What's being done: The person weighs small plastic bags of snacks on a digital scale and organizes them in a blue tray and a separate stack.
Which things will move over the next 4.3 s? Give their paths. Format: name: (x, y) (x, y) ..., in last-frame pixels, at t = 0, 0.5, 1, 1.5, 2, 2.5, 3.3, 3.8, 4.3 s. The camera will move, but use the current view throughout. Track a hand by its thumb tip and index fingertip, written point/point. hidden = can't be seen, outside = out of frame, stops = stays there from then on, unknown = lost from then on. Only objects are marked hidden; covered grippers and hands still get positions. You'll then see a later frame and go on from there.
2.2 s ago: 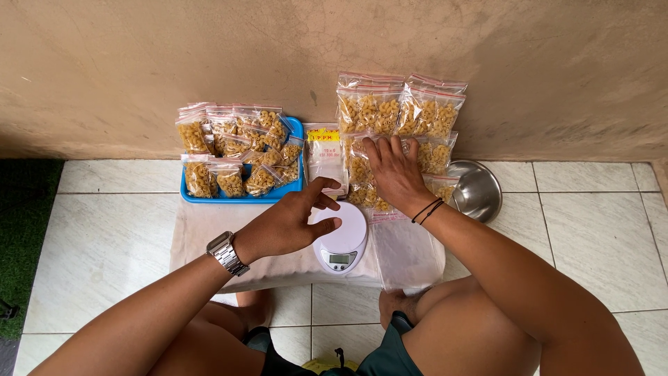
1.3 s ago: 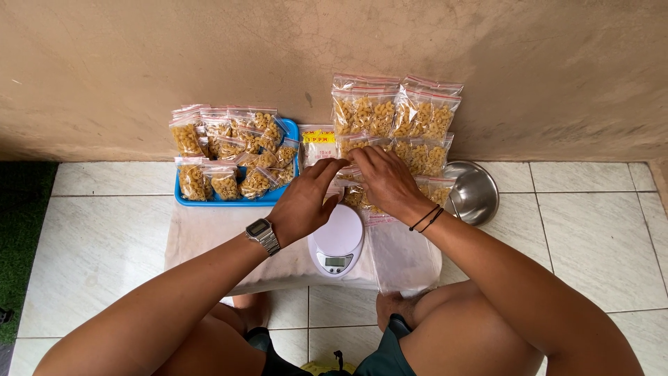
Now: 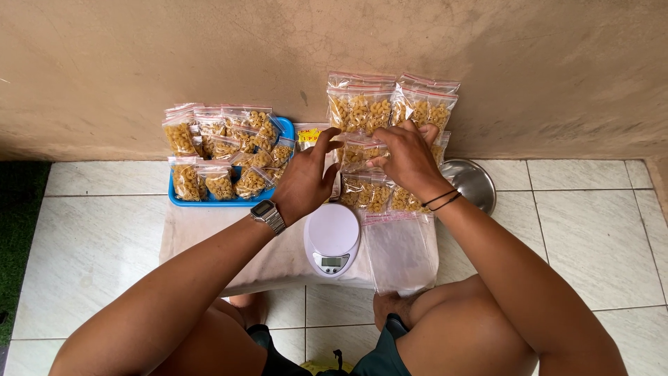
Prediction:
large clear zip bag: (400, 251) (400, 251) (400, 251) (400, 251) (400, 251) (400, 251) (399, 257) (392, 247) (367, 209)
left hand: (334, 168)/(340, 136) (339, 204)/(351, 187) (335, 201)/(354, 178) (337, 202)/(356, 175) (336, 204)/(358, 171) (341, 207)/(360, 176) (332, 212)/(334, 204) (326, 211)/(331, 204) (337, 221)/(330, 190)
right hand: (374, 166)/(371, 147) (368, 168)/(368, 137) (377, 211)/(383, 206) (376, 212)/(382, 212) (378, 214)/(388, 219) (385, 206)/(390, 214) (391, 238)/(394, 233) (387, 219)/(392, 219) (360, 203)/(365, 197)

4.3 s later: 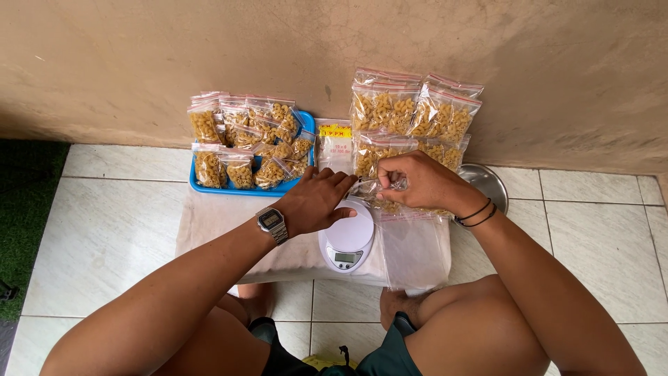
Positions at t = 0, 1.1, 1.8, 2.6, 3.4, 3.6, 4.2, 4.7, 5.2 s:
large clear zip bag: (391, 202) (348, 193) (348, 182) (326, 181) (240, 201) (237, 199) (243, 198) (269, 189) (312, 182)
small snack packet: (302, 146) (302, 146) (302, 146) (302, 146) (302, 146) (302, 146) (302, 156) (356, 166) (365, 177)
left hand: (357, 213)/(351, 184) (343, 199)/(345, 187) (344, 188)/(333, 184) (321, 192)/(318, 182) (235, 209)/(233, 205) (229, 206)/(227, 203) (232, 202)/(233, 195) (262, 195)/(263, 179) (301, 202)/(300, 184)
right hand: (382, 196)/(389, 191) (368, 170)/(366, 174) (362, 176)/(356, 166) (351, 191)/(332, 157) (328, 178)/(314, 169) (310, 160)/(296, 152) (306, 160)/(304, 154) (340, 172)/(336, 158) (354, 183)/(354, 162)

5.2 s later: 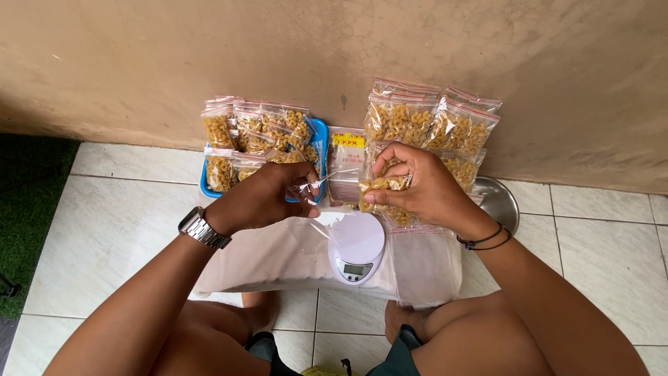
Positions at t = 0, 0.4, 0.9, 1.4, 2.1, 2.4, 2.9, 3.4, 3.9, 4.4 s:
large clear zip bag: (330, 195) (340, 203) (350, 197) (359, 199) (360, 207) (353, 214) (359, 206) (334, 178) (329, 173) (327, 171)
small snack packet: (383, 191) (365, 197) (363, 193) (354, 197) (345, 208) (335, 225) (342, 203) (317, 183) (312, 174) (312, 170)
left hand: (316, 213)/(315, 195) (331, 215)/(333, 195) (344, 211)/(344, 195) (368, 208)/(365, 203) (358, 211)/(361, 193) (361, 214)/(366, 190) (349, 216)/(344, 206) (324, 189)/(323, 189) (312, 182)/(317, 170) (315, 178)/(319, 163)
right hand: (371, 197)/(372, 175) (381, 201)/(369, 187) (373, 186)/(370, 178) (370, 182)/(375, 173) (368, 194)/(361, 195) (355, 208)/(349, 209) (365, 192)/(358, 190) (382, 160)/(377, 154) (387, 222)/(387, 226) (388, 231)/(395, 235)

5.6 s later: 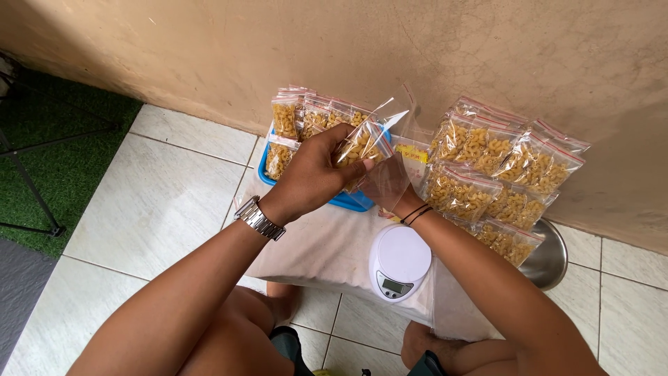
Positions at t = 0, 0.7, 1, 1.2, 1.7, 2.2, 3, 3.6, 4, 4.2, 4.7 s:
large clear zip bag: (378, 151) (389, 182) (405, 193) (413, 201) (423, 198) (428, 181) (438, 180) (435, 188) stops
small snack packet: (362, 146) (378, 176) (395, 188) (403, 195) (415, 181) (422, 159) (439, 155) (435, 162) (443, 165) (442, 165) (434, 162)
small snack packet: hidden (492, 189) (494, 189) (492, 190) (474, 203) (485, 189) (489, 192) (473, 202) (467, 201) (461, 201) (454, 193)
left hand: (363, 161)/(367, 141) (375, 192)/(382, 161) (391, 204)/(396, 178) (402, 213)/(409, 186) (426, 204)/(414, 172) (438, 169)/(429, 156) (432, 156)/(434, 167) (431, 161)/(437, 171) (451, 172)/(452, 171) (456, 184)/(451, 172) (442, 189)/(439, 175)
right hand: (353, 166)/(362, 165) (477, 170)/(472, 155) (484, 198)/(496, 173) (485, 195)/(491, 171) (471, 218)/(469, 181) (500, 192)/(493, 173) (495, 191)/(488, 176) (479, 196)/(473, 181) (469, 200)/(466, 183) (461, 197)/(460, 181) (477, 189)/(479, 172)

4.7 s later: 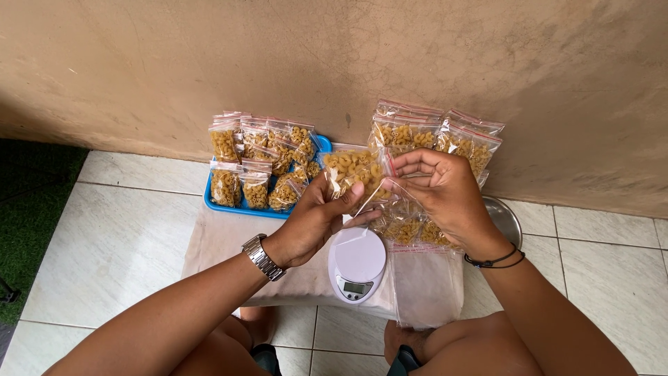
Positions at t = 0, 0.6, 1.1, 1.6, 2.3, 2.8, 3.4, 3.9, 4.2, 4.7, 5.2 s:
large clear zip bag: (358, 186) (352, 184) (340, 182) (343, 181) (345, 186) (346, 187) (344, 186) (336, 182) (299, 158) (269, 163) (263, 163)
small snack packet: (350, 164) (340, 161) (325, 157) (330, 155) (334, 162) (336, 163) (333, 162) (326, 159) (288, 137) (255, 141) (249, 138)
small snack packet: (361, 189) (349, 186) (335, 182) (344, 181) (352, 195) (356, 189) (347, 189) (336, 182) (304, 160) (276, 167) (272, 168)
left hand: (358, 187)/(360, 175) (364, 188)/(356, 166) (353, 191)/(337, 164) (329, 162)/(341, 170) (329, 168)/(335, 167) (337, 171)/(345, 158) (360, 193)/(336, 154) (349, 178)/(339, 165) (313, 159)/(305, 146) (270, 155)/(271, 149) (261, 150)/(268, 143)
right hand: (388, 182)/(389, 166) (383, 186)/(381, 177) (377, 175)/(377, 169) (382, 173)/(379, 168) (381, 187)/(383, 189) (378, 187)/(383, 187) (369, 189)/(373, 188) (359, 186)/(353, 171) (376, 169)/(372, 152) (328, 220)/(321, 213) (317, 203)/(318, 201)

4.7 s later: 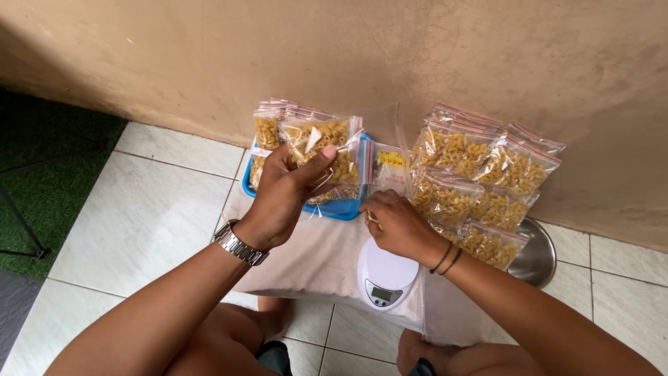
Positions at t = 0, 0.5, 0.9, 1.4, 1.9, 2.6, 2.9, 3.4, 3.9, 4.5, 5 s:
large clear zip bag: (329, 159) (323, 158) (335, 166) (348, 172) (360, 171) (393, 189) (401, 189) (405, 192) (407, 195) (407, 210) (407, 197)
small snack packet: (318, 135) (313, 131) (328, 139) (344, 147) (354, 147) (392, 169) (400, 167) (405, 168) (407, 171) (406, 187) (404, 171)
small snack packet: (336, 164) (332, 164) (343, 172) (358, 179) (367, 175) (396, 199) (401, 196) (405, 196) (402, 193) (401, 211) (402, 196)
small snack packet: hidden hidden (359, 214) (413, 252) (471, 173) (446, 217) (445, 212) (452, 203) (424, 212) (398, 240) (403, 223)
left hand: (334, 151)/(331, 144) (326, 145)/(329, 139) (343, 150)/(345, 144) (365, 164)/(361, 151) (383, 190)/(365, 154) (399, 186)/(396, 176) (413, 182)/(408, 176) (420, 185)/(413, 181) (419, 191)/(414, 183) (410, 203)/(409, 187) (408, 219)/(406, 168)
right hand: (368, 223)/(361, 214) (355, 203)/(356, 201) (359, 226)/(359, 207) (418, 252)/(401, 244) (471, 184)/(467, 164) (453, 220)/(441, 201) (457, 218)/(446, 198) (468, 202)/(459, 184) (448, 217)/(437, 195) (428, 233)/(407, 225) (422, 224)/(411, 208)

